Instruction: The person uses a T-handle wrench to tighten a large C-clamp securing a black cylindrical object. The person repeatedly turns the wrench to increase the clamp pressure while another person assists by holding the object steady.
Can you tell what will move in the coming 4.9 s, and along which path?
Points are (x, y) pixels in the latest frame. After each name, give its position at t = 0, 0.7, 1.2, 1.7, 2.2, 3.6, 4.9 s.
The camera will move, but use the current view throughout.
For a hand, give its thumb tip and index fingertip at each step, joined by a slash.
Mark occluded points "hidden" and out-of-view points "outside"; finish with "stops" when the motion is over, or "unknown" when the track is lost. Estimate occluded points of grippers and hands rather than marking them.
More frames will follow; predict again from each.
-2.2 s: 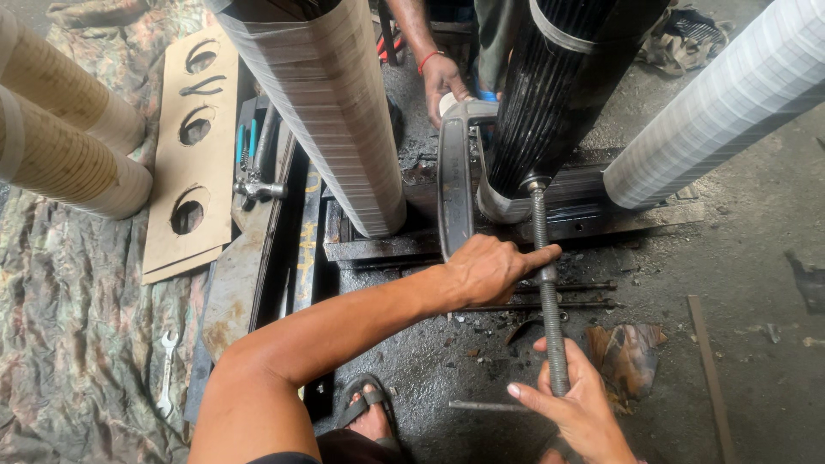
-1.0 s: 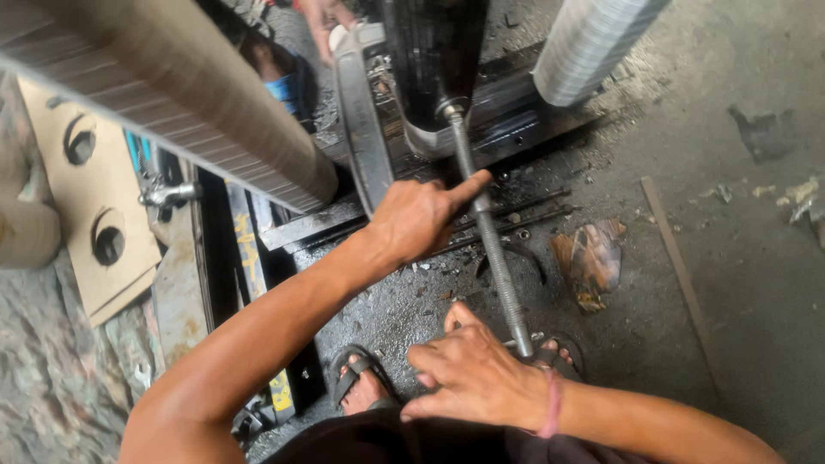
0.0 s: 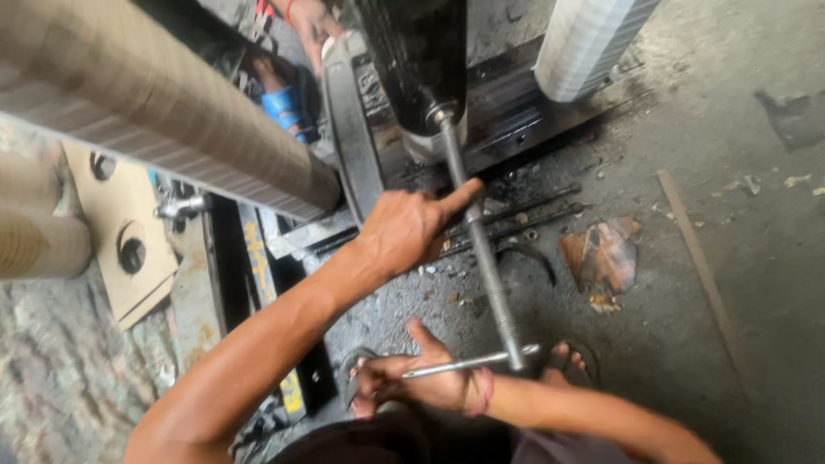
large metal C-clamp: (397, 217) (408, 208) (413, 216) (419, 217) (407, 212) (428, 207) (422, 207)
steel T-handle bar: (467, 363) (482, 369) (594, 336) (590, 338) (475, 366) (608, 326) (576, 325)
left hand: (434, 231)/(477, 174) (452, 218)/(495, 171) (452, 231)/(498, 176) (456, 233)/(496, 178) (444, 226)/(493, 177) (464, 218)/(508, 170) (463, 221)/(503, 170)
right hand: (424, 309)/(382, 372) (418, 442)/(433, 394) (744, 316)/(710, 335) (576, 298)/(604, 300) (400, 366)/(385, 393) (678, 303)/(702, 325) (588, 285)/(618, 293)

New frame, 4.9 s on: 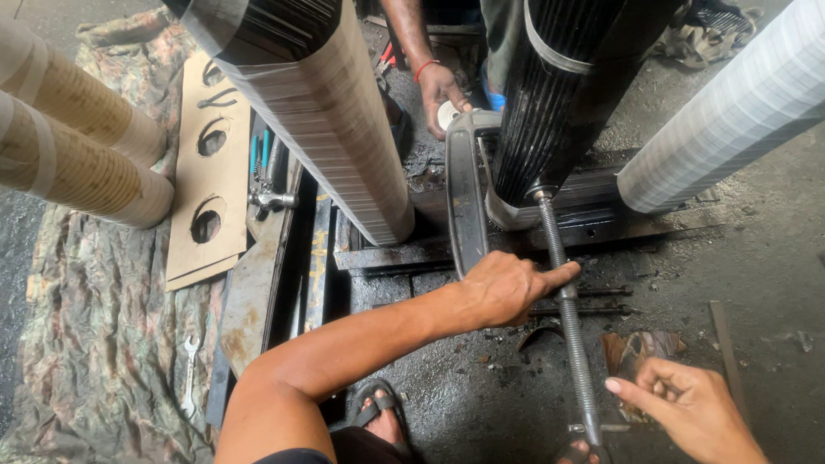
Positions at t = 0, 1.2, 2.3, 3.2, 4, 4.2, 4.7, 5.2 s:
large metal C-clamp: (490, 268) (494, 279) (490, 266) (470, 263) (458, 263) (463, 263) (477, 263) (486, 265)
steel T-handle bar: (603, 428) (532, 431) (535, 442) hidden hidden hidden (558, 413) (568, 443)
left hand: (524, 292)/(576, 258) (532, 305)/(575, 272) (532, 297)/(580, 259) (509, 440)/(523, 427) outside outside (541, 406)/(537, 393) (567, 438)/(564, 453)
right hand: (624, 391)/(654, 409) (601, 344)/(619, 334) outside/(518, 461) (537, 383)/(535, 366) (567, 372)/(529, 368) (561, 366)/(536, 349) (546, 450)/(553, 374) outside/(581, 429)

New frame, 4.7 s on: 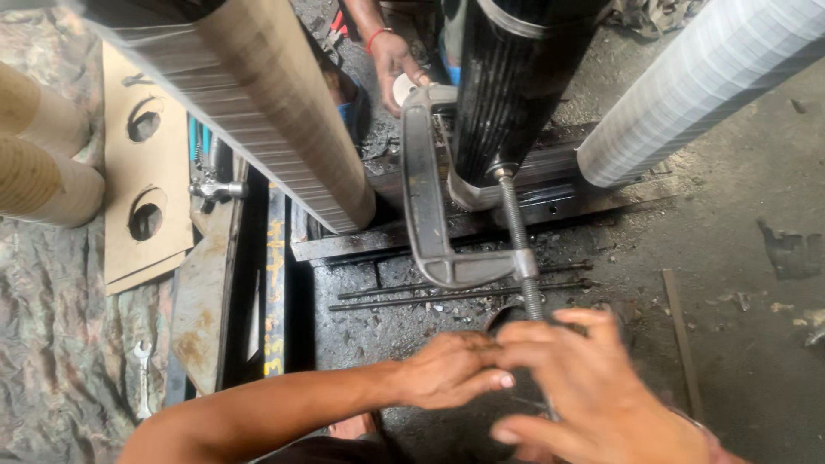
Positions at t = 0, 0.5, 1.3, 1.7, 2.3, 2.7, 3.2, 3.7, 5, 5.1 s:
large metal C-clamp: (438, 247) (450, 246) (417, 261) (469, 278) (464, 281) (399, 259) (429, 252) (442, 256) (420, 254) (426, 252)
steel T-handle bar: (522, 393) (534, 414) (482, 430) (538, 463) (552, 454) (563, 447) (580, 437) (522, 409) (480, 412) (485, 411)
left hand: (506, 385)/(503, 371) (533, 409)/(530, 422) (485, 441)/(469, 417) (504, 452)/(502, 430) (523, 455)/(515, 463) (630, 462)/(599, 453) (591, 460)/(546, 428) (514, 417)/(528, 403) (482, 420)/(455, 421) (491, 419)/(468, 429)
right hand: (510, 434)/(516, 357) (537, 435)/(545, 400) outside/(518, 437) outside/(547, 443) outside (463, 442)/(480, 438) (537, 431)/(561, 436) (536, 414)/(539, 402) (469, 461)/(475, 427) (475, 460)/(477, 430)

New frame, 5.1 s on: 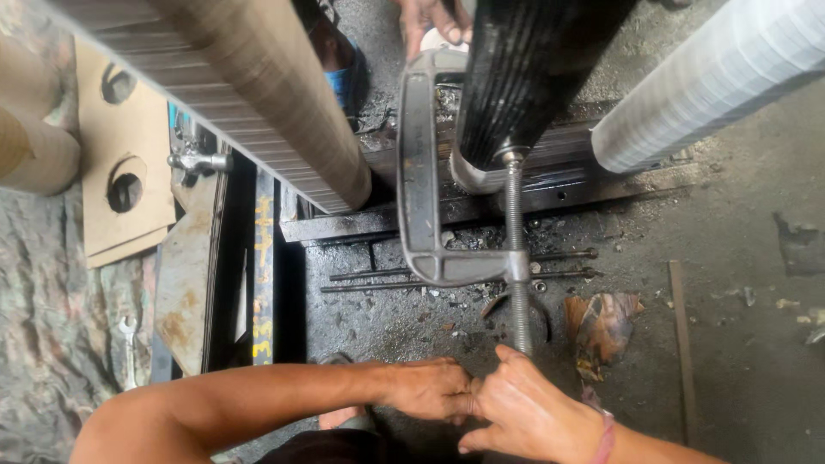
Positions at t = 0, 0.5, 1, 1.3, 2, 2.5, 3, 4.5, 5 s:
large metal C-clamp: (425, 235) (452, 239) (427, 244) (421, 245) (419, 246) (429, 246) (445, 238) stops
steel T-handle bar: (480, 400) (508, 394) (481, 405) (474, 407) (469, 410) (482, 406) (500, 396) (503, 393) (497, 398)
left hand: (485, 409)/(461, 415) (507, 410)/(476, 411) (483, 417)/(444, 416) (480, 415)/(449, 417) (479, 417)/(456, 417) (491, 417)/(451, 417) (508, 414)/(464, 410) (510, 411)/(470, 410) (504, 414)/(463, 412)
right hand: (467, 450)/(470, 419) (496, 432)/(538, 412) (477, 454)/(502, 423) (470, 460)/(498, 423) (463, 459)/(497, 423) (469, 455)/(487, 429) (479, 446)/(518, 418) (481, 445)/(527, 416) (476, 447)/(510, 421)

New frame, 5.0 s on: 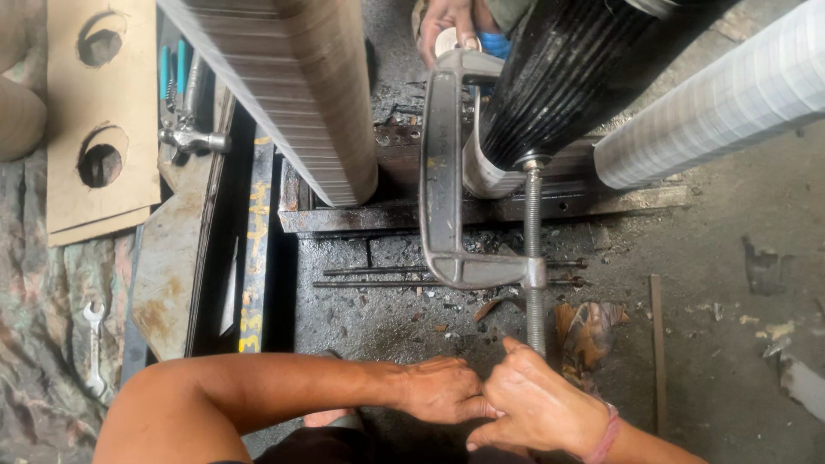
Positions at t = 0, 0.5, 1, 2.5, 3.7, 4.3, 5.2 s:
large metal C-clamp: (446, 240) (429, 241) (423, 241) (423, 240) (441, 240) (438, 238) (434, 234)
steel T-handle bar: (492, 400) (473, 404) (464, 405) (468, 405) (484, 397) (482, 394) (476, 392)
left hand: (499, 415)/(454, 412) (483, 416)/(447, 412) (475, 415)/(452, 416) (476, 415)/(451, 415) (493, 412)/(446, 408) (490, 411)/(455, 407) (486, 408)/(450, 405)

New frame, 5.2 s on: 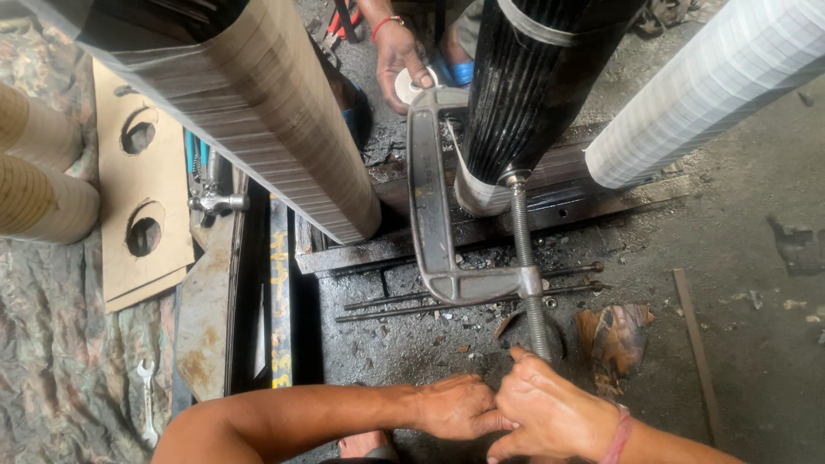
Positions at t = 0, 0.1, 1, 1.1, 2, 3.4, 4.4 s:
large metal C-clamp: (441, 258) (438, 258) (444, 257) (444, 256) (447, 256) (451, 265) (453, 271)
steel T-handle bar: (503, 410) (501, 411) (551, 409) (554, 410) (596, 433) (520, 435) (585, 413)
left hand: (514, 424)/(480, 426) (513, 425)/(483, 426) (540, 426)/(546, 422) (535, 425)/(525, 416) (495, 269)/(529, 240) (500, 272)/(535, 239) (492, 285)/(534, 246)
right hand: (494, 462)/(531, 428) (494, 462)/(526, 426) (570, 395)/(584, 397) (566, 394)/(589, 402) outside (538, 404)/(509, 443) (628, 383)/(613, 399)

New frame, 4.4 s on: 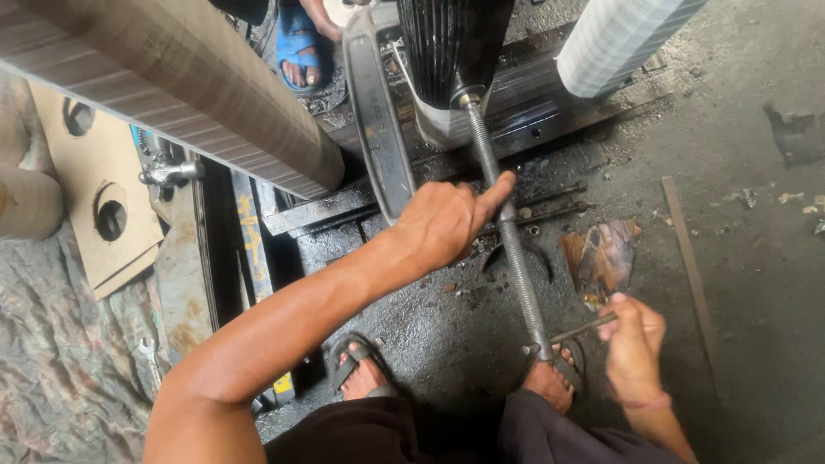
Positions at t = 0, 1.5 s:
large metal C-clamp: (423, 209) (412, 193)
steel T-handle bar: (574, 333) (486, 332)
left hand: (466, 218)/(503, 170) (461, 202)/(495, 165)
right hand: (615, 298)/(601, 316) (451, 355)/(448, 329)

